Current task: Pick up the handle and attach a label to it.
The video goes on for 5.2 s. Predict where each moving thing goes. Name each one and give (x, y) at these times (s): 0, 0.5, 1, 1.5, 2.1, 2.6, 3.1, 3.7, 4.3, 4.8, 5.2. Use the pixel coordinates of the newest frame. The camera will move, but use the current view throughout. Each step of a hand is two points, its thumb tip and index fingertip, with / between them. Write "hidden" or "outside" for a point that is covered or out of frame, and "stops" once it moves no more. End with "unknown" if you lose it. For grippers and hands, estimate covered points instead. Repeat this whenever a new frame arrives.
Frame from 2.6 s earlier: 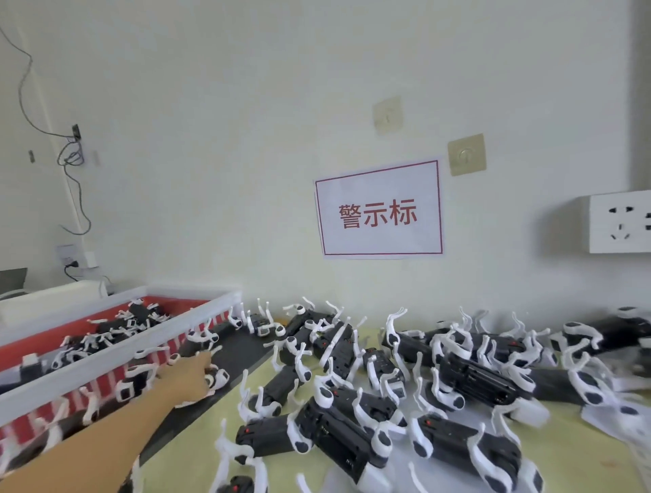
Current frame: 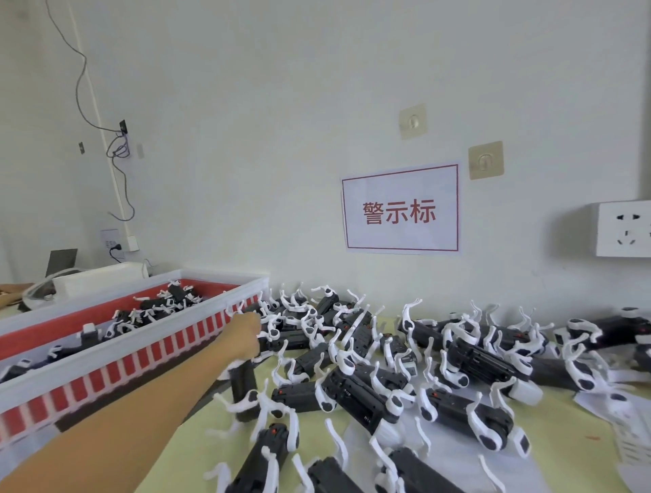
black handle with white legs: (488, 367) (488, 367) (504, 376) (639, 308) (592, 393) outside stops
white label sheet: (636, 439) (636, 439) (636, 439) outside outside outside outside outside outside outside outside

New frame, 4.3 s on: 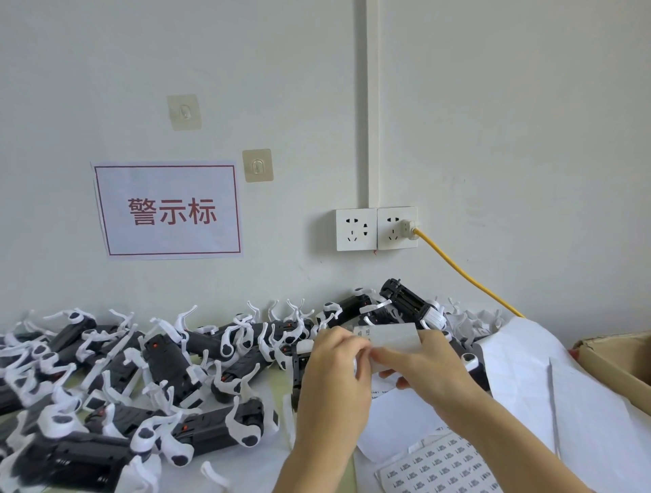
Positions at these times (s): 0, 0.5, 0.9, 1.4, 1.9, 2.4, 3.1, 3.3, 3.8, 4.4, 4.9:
black handle with white legs: (300, 372) (300, 372) (300, 372) (300, 372) (300, 372) hidden hidden hidden (313, 375) (348, 350) (356, 322)
white label sheet: (391, 341) (390, 347) (393, 345) (391, 347) (390, 345) (419, 372) (396, 425) stops
left hand: (361, 347)/(373, 349) (363, 351)/(374, 359) (369, 358)/(376, 360) (367, 360)/(375, 372) (366, 359)/(374, 367) (345, 344)/(355, 345) (331, 337)/(341, 338) (334, 337)/(346, 334) (293, 344)/(300, 353) (314, 349)/(332, 356) (357, 325)/(366, 351)
right hand: (370, 356)/(371, 367) (376, 358)/(398, 377) (377, 359)/(399, 376) (376, 362)/(404, 373) (374, 361)/(380, 379) (440, 401)/(423, 369) (362, 370)/(320, 356) (363, 374)/(311, 344) (344, 362)/(363, 311) (350, 363)/(383, 306) (360, 350)/(381, 288)

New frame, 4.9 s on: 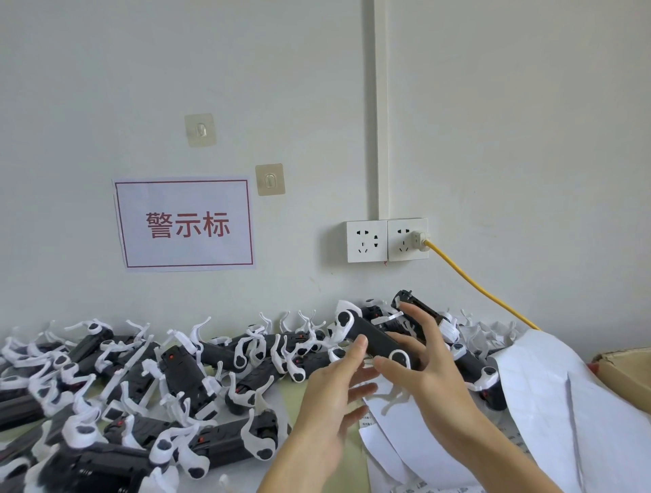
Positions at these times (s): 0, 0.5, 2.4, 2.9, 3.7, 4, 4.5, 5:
black handle with white legs: (374, 340) (333, 342) (365, 362) (373, 367) stops
left hand: (370, 339)/(379, 364) (337, 335)/(349, 347) (373, 370)/(367, 346) (377, 363)/(375, 336) (393, 364)/(377, 329) (395, 369)/(380, 331) (396, 372)/(380, 332) (394, 374)/(378, 335)
right hand: (374, 364)/(393, 301) (389, 328)/(392, 339) (396, 335)/(394, 346) (398, 342)/(394, 354) (398, 347)/(390, 360) (398, 345)/(391, 353) stops

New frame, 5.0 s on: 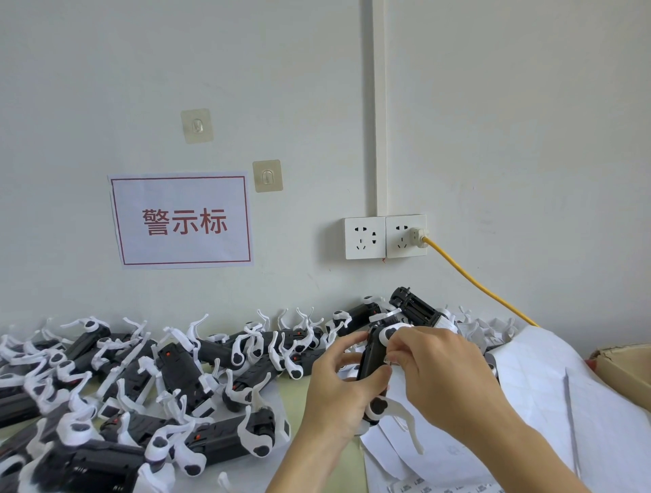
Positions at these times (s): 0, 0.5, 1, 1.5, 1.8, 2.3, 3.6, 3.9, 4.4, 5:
black handle with white legs: (373, 363) (370, 363) (364, 362) (365, 361) (365, 361) (366, 361) (351, 356) (351, 356) (345, 356) (345, 353)
left hand: (391, 370)/(376, 331) (387, 363)/(374, 335) (385, 366)/(372, 332) (385, 365)/(372, 332) (385, 364)/(372, 332) (378, 361)/(367, 333) (358, 356)/(348, 323) (361, 356)/(349, 322) (350, 352)/(337, 325) (348, 352)/(339, 325)
right hand: (396, 345)/(387, 350) (386, 344)/(383, 352) (389, 358)/(393, 370) (388, 370)/(391, 376) (385, 369)/(388, 373) (376, 356)/(377, 343) (387, 362)/(358, 346) (390, 368)/(352, 343) (385, 368)/(341, 348) (393, 363)/(358, 357)

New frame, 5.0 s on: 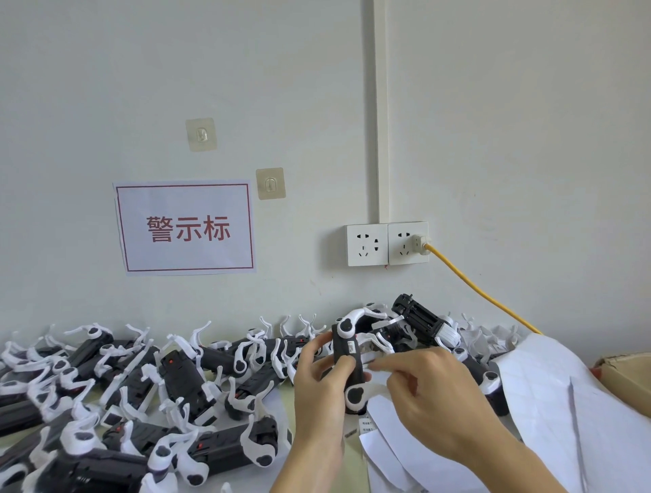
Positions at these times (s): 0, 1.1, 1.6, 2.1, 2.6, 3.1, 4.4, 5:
black handle with white legs: (348, 362) (378, 352) (378, 332) (373, 339) (369, 345) (482, 333) hidden hidden
black handle with white legs: (307, 367) (307, 367) (307, 367) (307, 367) (307, 367) (307, 367) (321, 368) (331, 354)
left hand: (351, 361)/(342, 333) (382, 355)/(367, 331) (356, 332)/(338, 332) (344, 342)/(347, 345) (330, 343)/(327, 350) (348, 364)/(370, 378) (314, 364)/(320, 331) (317, 339)/(330, 330)
right hand: (396, 372)/(361, 366) (405, 329)/(399, 314) (424, 317)/(417, 299) (395, 354)/(395, 316) (383, 358)/(386, 322) (529, 316)/(507, 331) (476, 344)/(456, 325) (460, 350)/(436, 342)

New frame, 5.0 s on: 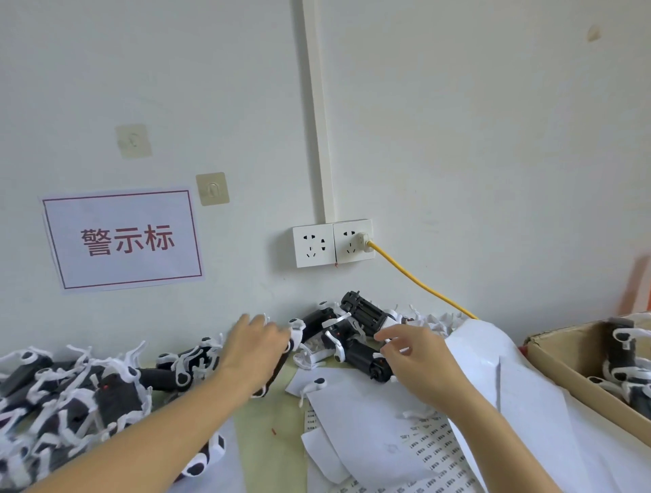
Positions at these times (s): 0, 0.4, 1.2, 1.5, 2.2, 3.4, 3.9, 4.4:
white label sheet: (364, 427) (364, 427) (394, 433) (394, 403) (354, 347) (352, 366) stops
black handle with white legs: (275, 358) (278, 327) (282, 378) (262, 378) (250, 381) stops
left hand: (262, 344)/(277, 333) (256, 327)/(252, 355) (263, 393)/(252, 364) (244, 395)/(228, 373) (331, 363)/(343, 370) (322, 359)/(323, 361) (324, 369)/(332, 369) (323, 372)/(328, 381)
right hand: (392, 343)/(370, 337) (373, 366)/(356, 364) (385, 407)/(354, 419) (406, 377)/(378, 379) (367, 339)/(357, 328) (330, 368)/(333, 376) (335, 371)/(355, 383) (334, 375)/(357, 381)

